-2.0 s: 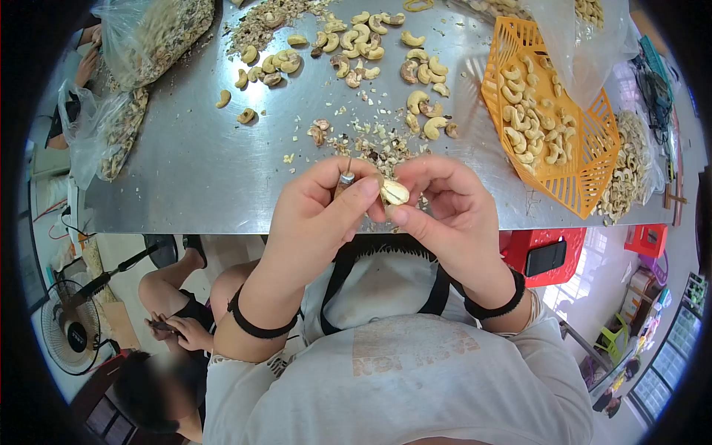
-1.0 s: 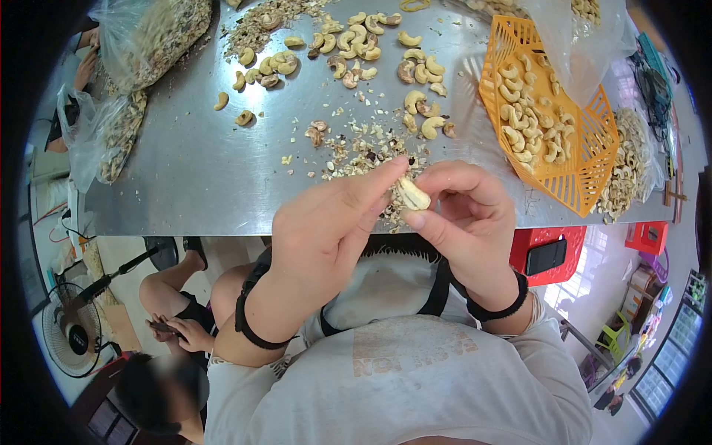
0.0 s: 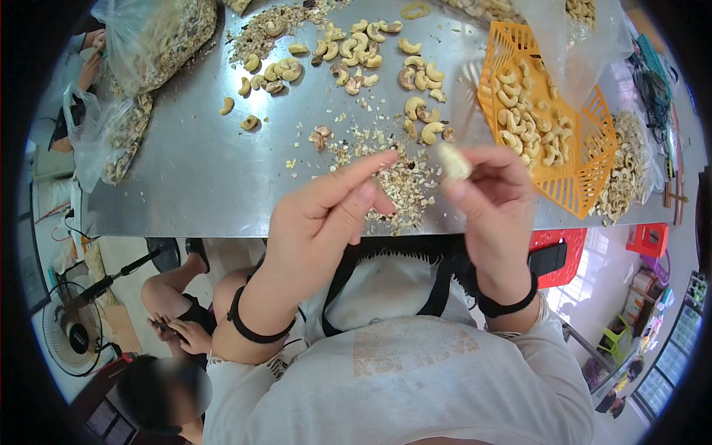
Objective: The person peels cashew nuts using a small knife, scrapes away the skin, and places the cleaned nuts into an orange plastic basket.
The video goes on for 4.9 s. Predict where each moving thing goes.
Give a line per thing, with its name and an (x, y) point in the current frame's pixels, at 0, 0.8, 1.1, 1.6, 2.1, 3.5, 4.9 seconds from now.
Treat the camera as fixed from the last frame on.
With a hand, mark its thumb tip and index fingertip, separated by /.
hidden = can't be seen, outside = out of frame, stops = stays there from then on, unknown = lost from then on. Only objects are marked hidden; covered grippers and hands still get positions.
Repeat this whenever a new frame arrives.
small wooden-handled knife: hidden hidden (393, 101) (370, 174) (400, 196) hidden (403, 202)
cashew nut: (413, 107) hidden hidden (410, 193) (423, 188) (417, 195) (424, 191)
left hand: (373, 193)/(392, 164) (426, 109)/(418, 88) (410, 113)/(398, 104) (401, 186)/(388, 172) (396, 203)/(405, 171) (390, 206)/(416, 165) (397, 217)/(414, 164)
right hand: (448, 188)/(464, 152) (492, 189)/(501, 170) (453, 195)/(461, 168) (402, 215)/(407, 172) (421, 211)/(426, 175) (407, 220)/(424, 182) (413, 217)/(430, 174)

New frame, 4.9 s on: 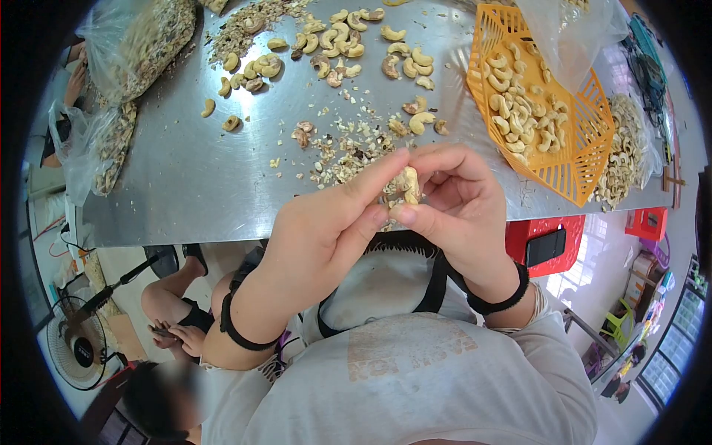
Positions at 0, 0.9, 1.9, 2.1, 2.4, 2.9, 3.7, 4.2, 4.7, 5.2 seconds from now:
small wooden-handled knife: (389, 198) (361, 182) (385, 201) (380, 191) (379, 190) (380, 184) (367, 189) (375, 194) (371, 192) (372, 213)
cashew nut: (409, 186) (397, 170) (401, 183) (406, 174) (404, 170) (399, 179) (394, 188) (393, 195) (390, 194) (394, 200)
left hand: (383, 214)/(399, 156) (357, 187)/(381, 149) (382, 209)/(395, 157) (374, 205)/(385, 148) (377, 204)/(385, 145) (366, 197)/(381, 148) (361, 201)/(380, 156) (361, 209)/(385, 167) (362, 207)/(383, 165) (363, 222)/(377, 165)
right hand: (400, 214)/(416, 166) (406, 186)/(402, 152) (426, 176)/(392, 173) (431, 171)/(396, 162) (428, 174)/(402, 156) (411, 199)/(412, 166) (404, 210)/(409, 182) (400, 214)/(406, 187) (398, 214)/(400, 167) (402, 224)/(395, 176)

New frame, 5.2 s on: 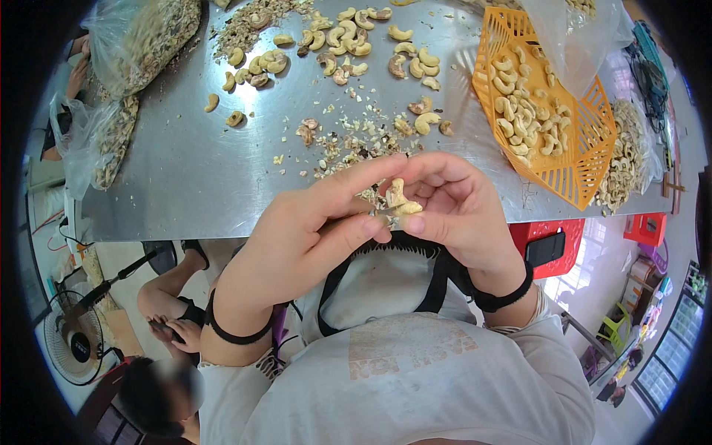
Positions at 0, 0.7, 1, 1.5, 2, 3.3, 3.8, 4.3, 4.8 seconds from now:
small wooden-handled knife: (378, 212) (375, 200) (377, 207) (378, 194) (379, 182) hidden hidden (383, 194) (384, 200)
cashew nut: (400, 199) (404, 192) (400, 200) (401, 200) (410, 183) (409, 181) (409, 180) (410, 191) (411, 195)
left hand: (369, 221)/(384, 164) (367, 210)/(384, 154) (370, 214)/(387, 157) (371, 202)/(399, 168) (369, 199)/(386, 151) (379, 195)/(393, 148) (379, 199)/(390, 148) (371, 205)/(390, 162) (379, 208)/(398, 167)
right hand: (409, 224)/(402, 176) (405, 217)/(407, 166) (405, 225)/(404, 175) (406, 224)/(408, 179) (428, 196)/(404, 157) (429, 188)/(415, 168) (423, 186)/(413, 169) (427, 199)/(417, 182) (430, 203)/(417, 183)

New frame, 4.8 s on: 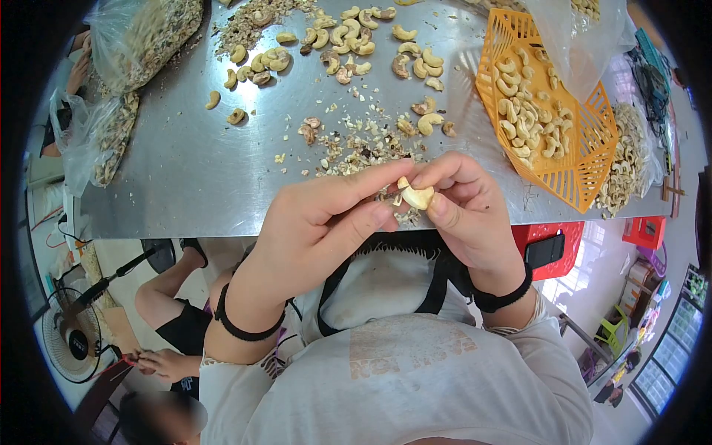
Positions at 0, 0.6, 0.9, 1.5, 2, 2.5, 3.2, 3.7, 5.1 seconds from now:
small wooden-handled knife: (387, 200) (382, 181) (401, 192) (406, 184) (402, 186) (393, 183) (338, 219) hidden hidden
cashew nut: (415, 196) (427, 176) (426, 170) (420, 183) (421, 186) (419, 185) (506, 158) hidden hidden
pile of cashew skin scraps: (365, 150) (365, 150) (365, 150) (365, 150) (365, 150) (365, 150) (365, 150) (365, 150) (367, 111)
left hand: (383, 209)/(402, 167) (380, 193)/(400, 157) (398, 205)/(405, 144) (389, 195)/(406, 147) (394, 200)/(408, 152) (392, 196)/(403, 154) (357, 167)/(386, 149) (378, 181)/(385, 145) (383, 71)/(382, 66)
right hand: (434, 204)/(421, 184) (451, 178)/(424, 166) (451, 173)/(419, 160) (438, 192)/(412, 170) (437, 193)/(412, 175) (440, 193)/(406, 178) (525, 171)/(495, 143) (597, 172)/(605, 146) (508, 214)/(509, 192)

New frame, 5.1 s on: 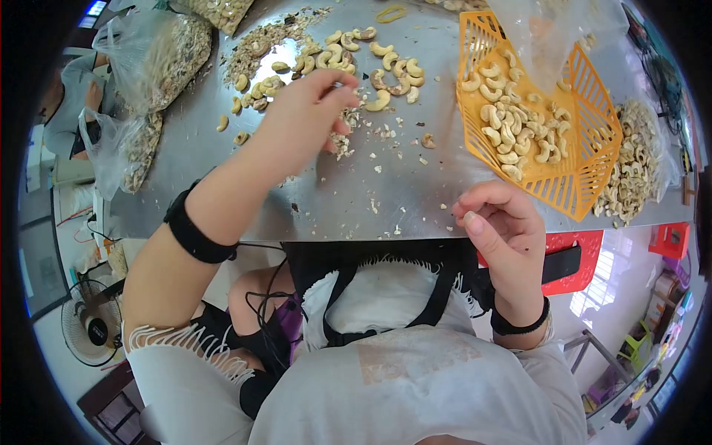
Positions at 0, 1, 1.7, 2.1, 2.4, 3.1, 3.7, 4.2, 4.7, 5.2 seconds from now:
small wooden-handled knife: hidden (374, 178) (371, 209) (374, 220) (373, 227) (370, 222) (377, 200) (361, 205) (367, 226) (371, 214)
cashew nut: (379, 101) (407, 191) (399, 205) (397, 205) (391, 215) (385, 216) (384, 196) (387, 190) (372, 215) (381, 209)
pile of cashew skin scraps: (339, 131) (319, 125) stops
left hand: (349, 93)/(355, 87) (383, 192)/(380, 181) (363, 220)/(370, 173) (373, 236)/(384, 177) (369, 238)/(384, 175) (367, 230)/(388, 177) (360, 207)/(376, 167) (355, 218)/(364, 159) (358, 238)/(371, 168) (364, 229)/(380, 175)
right hand: (465, 223)/(466, 200) (430, 185)/(417, 177) (412, 214)/(395, 182) (401, 231)/(399, 175) (389, 250)/(391, 194) (376, 262)/(388, 199) (377, 217)/(384, 173) (390, 216)/(383, 168) (381, 243)/(365, 194) (380, 240)/(379, 181)

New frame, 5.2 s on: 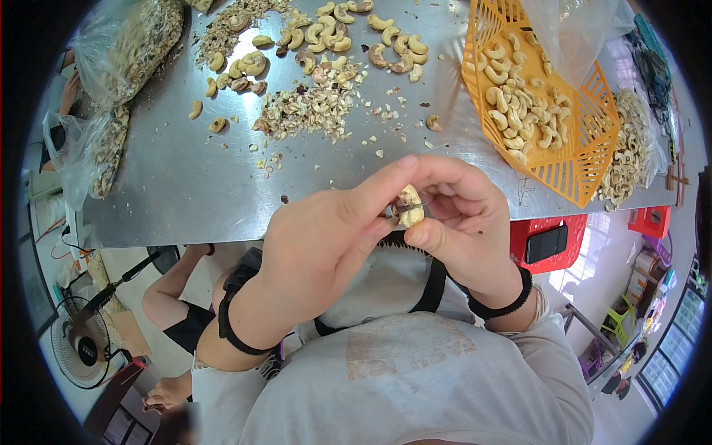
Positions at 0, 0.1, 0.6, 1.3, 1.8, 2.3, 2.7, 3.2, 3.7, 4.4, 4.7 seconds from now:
small wooden-handled knife: (393, 210) (395, 208) (395, 189) (388, 203) (385, 196) (381, 189) (379, 183) (383, 184) (365, 182) (341, 179) (338, 180)
cashew nut: (411, 206) (410, 204) (410, 190) (417, 194) (411, 195) (414, 186) (408, 194) (414, 181) (413, 185) (392, 187) (395, 187)
left hand: (380, 226)/(409, 165) (381, 222)/(407, 166) (374, 205)/(390, 160) (383, 220)/(394, 155) (370, 197)/(391, 157) (377, 204)/(389, 144) (369, 197)/(389, 155) (379, 198)/(388, 141) (368, 190)/(398, 154) (362, 179)/(372, 172) (368, 187)/(371, 183)
right hand: (408, 241)/(402, 172) (408, 241)/(402, 170) (401, 220)/(399, 158) (407, 230)/(408, 163) (396, 225)/(401, 163) (414, 213)/(407, 156) (421, 213)/(396, 167) (449, 182)/(404, 164) (441, 192)/(410, 169) (403, 220)/(407, 175) (402, 216)/(403, 175)

